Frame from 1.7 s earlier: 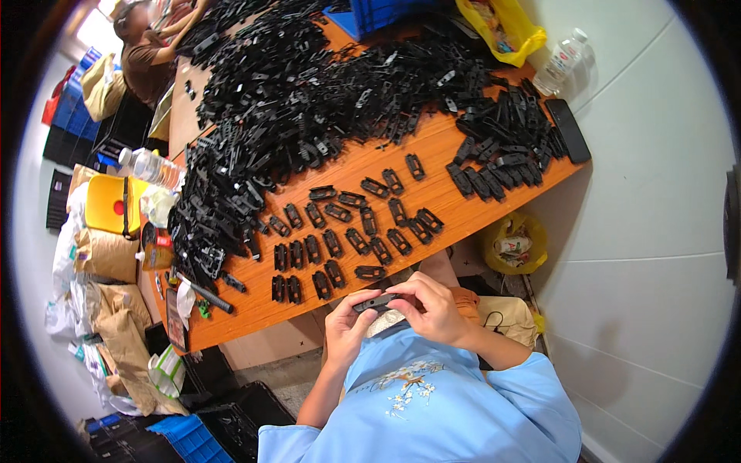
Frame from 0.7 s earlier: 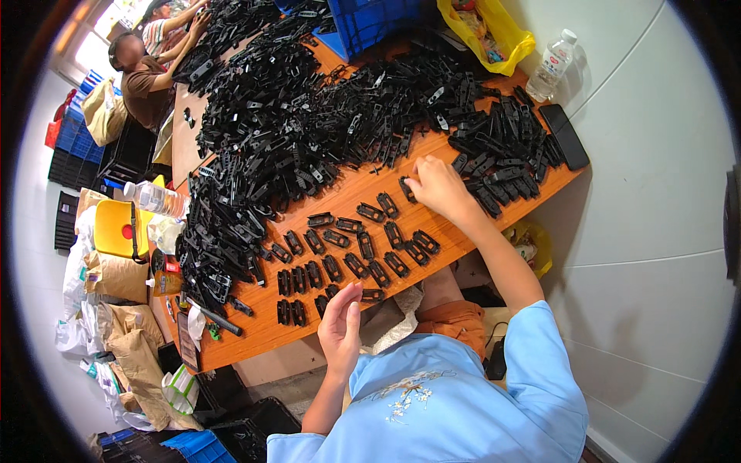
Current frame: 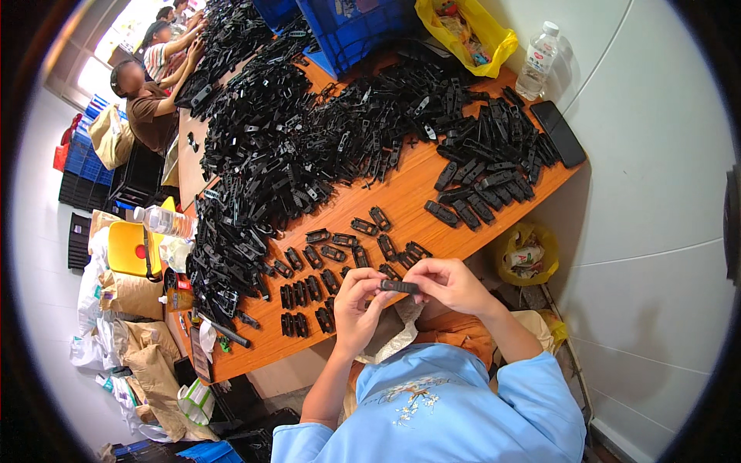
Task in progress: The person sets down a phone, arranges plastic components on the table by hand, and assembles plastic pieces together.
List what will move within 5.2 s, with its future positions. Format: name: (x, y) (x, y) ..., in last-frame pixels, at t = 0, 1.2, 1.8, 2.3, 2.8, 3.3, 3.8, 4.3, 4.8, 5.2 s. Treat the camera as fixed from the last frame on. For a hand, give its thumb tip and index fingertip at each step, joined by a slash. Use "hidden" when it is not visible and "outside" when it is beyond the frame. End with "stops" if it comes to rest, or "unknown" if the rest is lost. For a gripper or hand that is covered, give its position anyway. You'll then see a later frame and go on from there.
black plastic housing: (399, 286) (421, 210) (372, 269) (356, 285) (353, 297) (358, 327) (377, 308) hidden hidden hidden
flat black plastic lever: hidden (369, 169) (354, 259) (350, 275) (350, 290) (355, 322) (374, 305) hidden hidden hidden
black plastic housing: (418, 251) (418, 251) (418, 251) (418, 251) (418, 251) (418, 251) (418, 251) (418, 251) (429, 258) (449, 255)
flat black plastic lever: hidden (409, 243) (409, 243) (409, 243) (409, 243) (409, 243) (409, 243) (409, 243) (418, 241) (421, 225)
left hand: (391, 291)/(387, 284) (362, 165)/(354, 164) (345, 266)/(341, 236) (329, 284)/(339, 256) (335, 302)/(345, 277) (337, 332)/(353, 311) (352, 320)/(355, 287) (381, 256)/(392, 237) (394, 245)/(410, 231) (402, 232)/(413, 215)
right hand: (412, 287)/(405, 284) (440, 217)/(431, 208) (400, 268)/(389, 262) (382, 289)/(374, 277) (379, 303)/(371, 291) (380, 336)/(372, 308) (403, 307)/(399, 290) (457, 229)/(456, 222) (446, 281)/(439, 264) (460, 269)/(458, 261)

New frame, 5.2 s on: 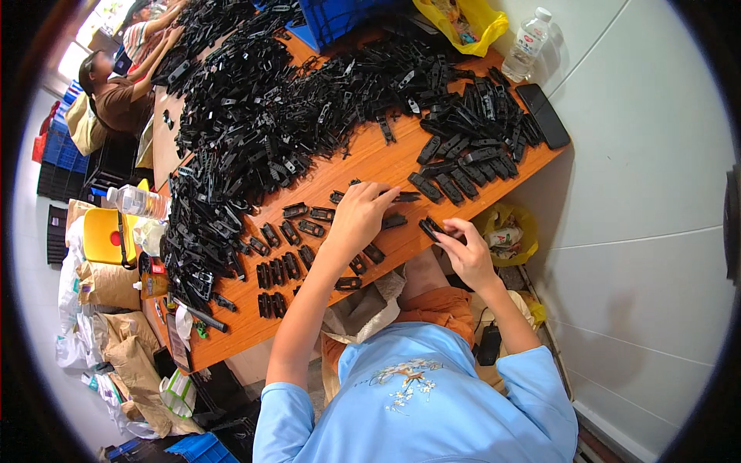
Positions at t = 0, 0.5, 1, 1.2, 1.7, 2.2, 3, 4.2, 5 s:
black plastic housing: (431, 229) (408, 220) (387, 225) (383, 227) (381, 260) (390, 280) hidden hidden hidden
flat black plastic lever: (403, 197) (397, 207) (380, 218) (378, 222) (375, 262) (386, 279) hidden hidden hidden
black plastic housing: (394, 221) (394, 221) (394, 221) (394, 221) (394, 221) (394, 221) (393, 221) (455, 231) (375, 246)
flat black plastic lever: (386, 130) (386, 130) (386, 130) (386, 130) (386, 130) (386, 130) (386, 130) (382, 127) (361, 237)
left hand: (383, 205)/(394, 188) (376, 209)/(384, 197) (359, 221)/(364, 206) (357, 228)/(360, 210) (357, 272)/(360, 250) (372, 285)/(377, 267) (368, 243)/(366, 223) (388, 135)/(366, 132) (350, 241)/(354, 228)
right hand: (442, 244)/(440, 235) (427, 226)/(424, 222) (410, 232)/(404, 223) (403, 234)/(397, 227) (399, 264)/(389, 229) (404, 282)/(396, 263) (399, 234)/(394, 212) (450, 243)/(453, 235) (382, 253)/(382, 246)

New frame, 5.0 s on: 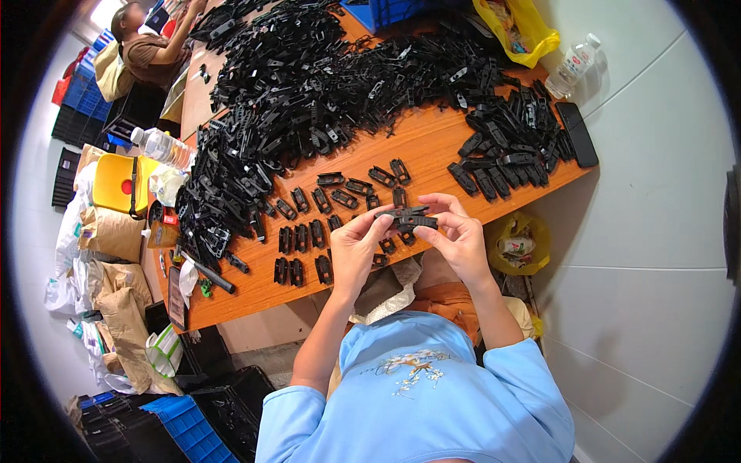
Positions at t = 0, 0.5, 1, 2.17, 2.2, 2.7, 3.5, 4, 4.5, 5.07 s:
black plastic housing: (418, 222) (405, 227) (402, 238) (390, 260) (390, 259) (404, 245) hidden hidden hidden hidden
flat black plastic lever: (402, 213) (391, 222) (390, 235) (380, 257) (380, 257) (395, 246) hidden hidden hidden hidden
black plastic housing: (399, 171) (399, 171) (399, 171) (399, 171) (399, 171) (399, 171) (399, 171) (380, 197) (376, 219) (357, 215)
left hand: (387, 216)/(391, 205) (379, 224)/(381, 210) (386, 245)/(385, 227) (383, 270)/(380, 247) (383, 271)/(380, 248) (389, 270)/(388, 245) (372, 241)/(376, 227) (372, 209)/(368, 190) (369, 235)/(366, 224) (344, 227)/(349, 223)
right hand: (417, 233)/(418, 226) (407, 238)/(404, 229) (407, 253)/(405, 244) (406, 270)/(399, 247) (406, 270)/(399, 247) (424, 245)/(418, 228) (409, 171)/(419, 172) (398, 196)/(400, 192) (391, 204)/(392, 202) (374, 229)/(369, 215)

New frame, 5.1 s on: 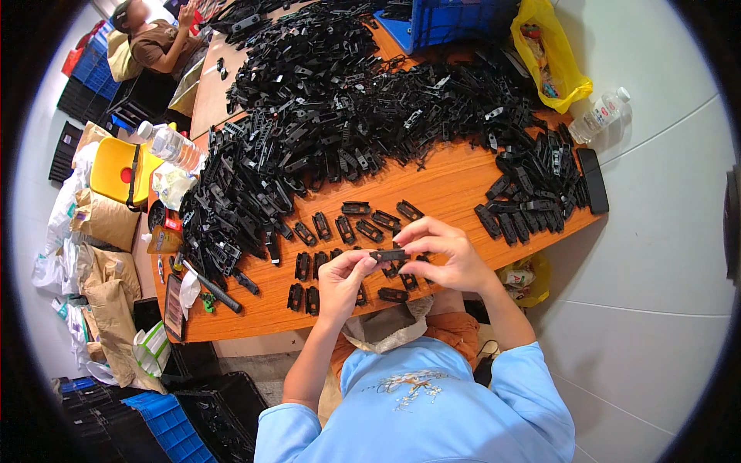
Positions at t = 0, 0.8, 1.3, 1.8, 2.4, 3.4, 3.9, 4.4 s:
black plastic housing: (390, 255) (464, 249) (461, 247) (483, 229) hidden (413, 285) (404, 305) (555, 212)
flat black plastic lever: hidden hidden hidden (449, 178) (416, 245) (398, 279) (392, 300) (550, 208)
left hand: (370, 260)/(375, 256) (457, 179)/(453, 175) (466, 137)/(473, 130) (440, 184)/(445, 159) (401, 260)/(405, 232) (390, 288)/(394, 263) (385, 310)/(393, 284) (382, 291)/(379, 258)
right hand: (406, 269)/(402, 255) (472, 254)/(466, 252) (466, 253)/(460, 251) (492, 237)/(487, 232) unknown

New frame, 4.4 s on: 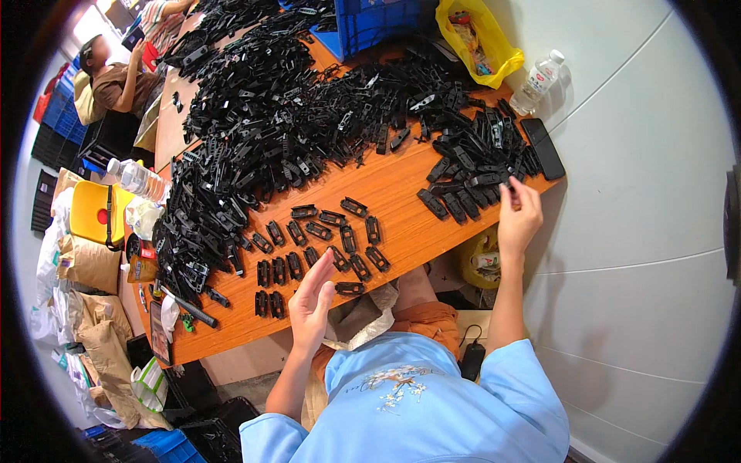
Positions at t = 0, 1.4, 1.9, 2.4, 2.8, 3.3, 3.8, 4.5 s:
black plastic housing: (373, 229) (373, 229) (373, 229) (373, 229) (374, 230) (388, 225) (369, 258) (361, 263)
flat black plastic lever: (399, 139) (397, 151) (370, 246) (356, 292) (326, 287) (326, 269) (352, 256) (351, 261)
left hand: (334, 284)/(328, 254) (326, 280)/(328, 260) (369, 254)/(369, 234) (352, 304)/(354, 287) (317, 299)/(321, 286) (320, 288)/(321, 271) (347, 276)/(343, 255) (351, 279)/(346, 257)
right hand: (504, 188)/(511, 180) (398, 148)/(407, 162) (380, 259)/(385, 255) (390, 265)/(387, 255) (396, 232)/(383, 223) (402, 234)/(394, 229) (378, 266)/(370, 253) (368, 270)/(362, 264)

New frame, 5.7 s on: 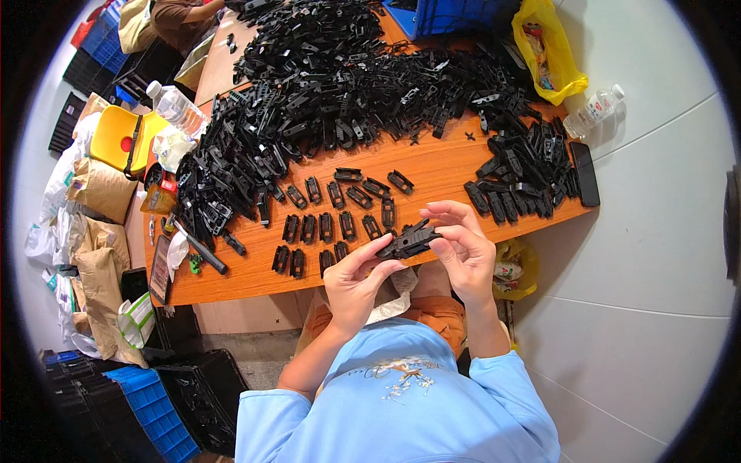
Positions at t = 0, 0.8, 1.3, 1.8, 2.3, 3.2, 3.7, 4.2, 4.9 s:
black plastic housing: (415, 242) (402, 270) (412, 272) (416, 260) (480, 202) hidden hidden hidden hidden
flat black plastic lever: (403, 240) (393, 267) (401, 270) (401, 260) (467, 202) hidden hidden hidden hidden
flat black plastic lever: (439, 126) (439, 126) (439, 126) (439, 126) (439, 126) (439, 126) (439, 125) (381, 210) (346, 225)
left hand: (394, 263)/(387, 237) (381, 281)/(383, 258) (392, 282)/(393, 262) (395, 272)/(393, 252) (461, 207)/(458, 193) (433, 225)/(434, 210) (357, 256)/(357, 244) (374, 231)/(372, 214) (336, 242)/(336, 224)
right hand: (427, 247)/(427, 240) (412, 282)/(406, 257) (524, 198)/(528, 184) (568, 165)/(593, 165) (578, 165)/(598, 166) (506, 198)/(513, 184) (431, 129)/(450, 129) (387, 226)/(394, 212) (410, 196)/(413, 182)

